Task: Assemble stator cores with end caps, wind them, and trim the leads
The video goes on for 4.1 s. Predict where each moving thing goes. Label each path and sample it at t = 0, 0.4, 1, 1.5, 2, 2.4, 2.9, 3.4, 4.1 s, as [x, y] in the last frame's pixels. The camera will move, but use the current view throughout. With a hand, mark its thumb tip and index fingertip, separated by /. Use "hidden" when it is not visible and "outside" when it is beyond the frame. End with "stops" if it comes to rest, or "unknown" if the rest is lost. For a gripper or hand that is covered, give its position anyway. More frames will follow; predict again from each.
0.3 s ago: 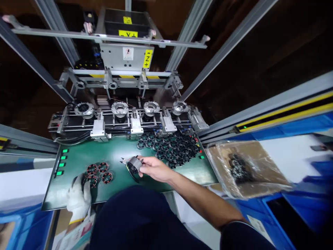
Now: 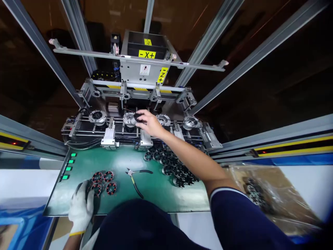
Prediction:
black unwound stator core: [139, 118] [133, 115] stops
black unwound stator core: hidden hidden hidden hidden [170, 170] [170, 143] [166, 116] [163, 116] [162, 119]
right hand: [135, 127]/[135, 126] [132, 121]/[130, 120] [136, 124]/[131, 121] [160, 152]/[158, 143] [169, 178]/[165, 173] [171, 150]/[170, 150] [167, 122]/[163, 119] [167, 122]/[163, 121] [170, 128]/[161, 121]

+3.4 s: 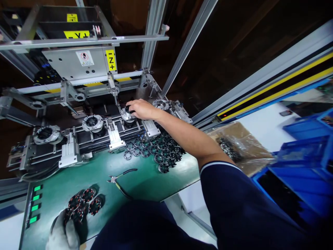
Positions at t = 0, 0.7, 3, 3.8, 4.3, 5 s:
right hand: [133, 114]/[129, 115] [138, 119]/[128, 115] [164, 105]/[161, 105] [170, 109]/[163, 105] [192, 156]/[194, 148] [190, 157]/[194, 148]

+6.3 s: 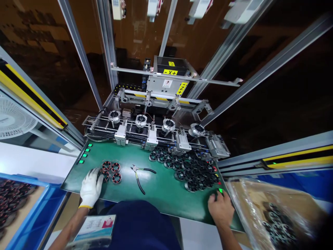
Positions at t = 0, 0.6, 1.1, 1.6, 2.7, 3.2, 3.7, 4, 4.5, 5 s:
copper-wound stator: [105, 176] [105, 176] [105, 176] [105, 176] [105, 176] [105, 176] [105, 176] [105, 176] [102, 179] [102, 182]
right hand: [214, 194]/[216, 191] [214, 194]/[215, 190] [214, 192]/[216, 190] [148, 186]/[149, 172] unknown

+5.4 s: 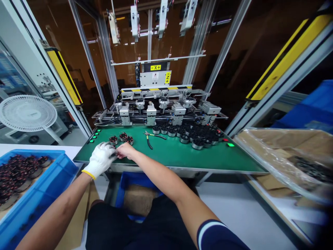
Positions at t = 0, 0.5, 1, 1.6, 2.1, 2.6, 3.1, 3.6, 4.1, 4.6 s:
copper-wound stator: [112, 154] [111, 154] [101, 152] stops
copper-wound stator: [113, 140] [113, 140] [113, 140] [114, 142] [116, 150] [109, 151] hidden hidden hidden [111, 149]
copper-wound stator: [123, 137] [123, 137] [123, 137] [123, 137] [123, 137] [123, 137] [123, 137] [126, 141] [124, 146] hidden
copper-wound stator: [129, 140] [129, 140] [129, 140] [129, 140] [129, 140] [129, 140] [134, 141] [140, 138] stops
left hand: [114, 154]/[115, 153] [113, 157]/[113, 155] [107, 146]/[106, 141] [115, 148]/[114, 149] [117, 152]/[115, 150] [116, 147]/[112, 143] [124, 145]/[119, 143] [128, 145]/[127, 142] [129, 148]/[125, 145] [137, 145]/[134, 146]
right hand: [111, 150]/[113, 152] [118, 158]/[121, 160] [119, 156]/[121, 157] [114, 146]/[115, 148] [116, 156]/[119, 156] [130, 147]/[128, 139] [129, 142]/[130, 140] [125, 147]/[128, 149] [137, 153]/[140, 154] [137, 141]/[138, 145]

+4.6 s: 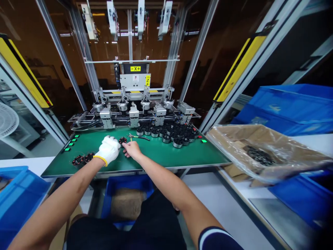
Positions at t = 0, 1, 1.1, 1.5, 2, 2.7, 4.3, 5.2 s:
yellow-and-black cutting pliers: [135, 138] [135, 138] [135, 138] [133, 141] [144, 157] [120, 216] [140, 146] [131, 211]
copper-wound stator: [78, 162] [78, 162] [78, 162] [78, 162] [78, 162] [78, 162] [78, 162] [70, 164]
copper-wound stator: [122, 142] [116, 143] [111, 143] [89, 181] [80, 201] [84, 206] outside hidden
left hand: [121, 150]/[118, 151] [120, 147]/[119, 146] [117, 150]/[115, 148] [97, 183]/[92, 184] [92, 203]/[86, 201] [92, 213]/[87, 209] outside [73, 167]/[72, 166]
right hand: [121, 146]/[122, 149] [141, 146]/[142, 141] [135, 146]/[138, 138] [130, 148]/[133, 139] [147, 161]/[142, 154] outside/[115, 214] [142, 153]/[141, 144] [137, 231]/[131, 210]

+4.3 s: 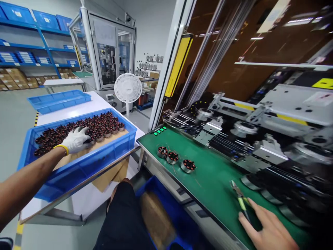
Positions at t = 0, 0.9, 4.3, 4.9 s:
yellow-and-black cutting pliers: [241, 200] outside [174, 245] outside
copper-wound stator: [163, 151] [157, 148] hidden hidden
left hand: [94, 143]/[86, 142] [159, 153]/[156, 150] [113, 140]/[111, 121] [173, 165]/[169, 161]
right hand: [239, 210]/[243, 198] outside outside/[166, 231] outside

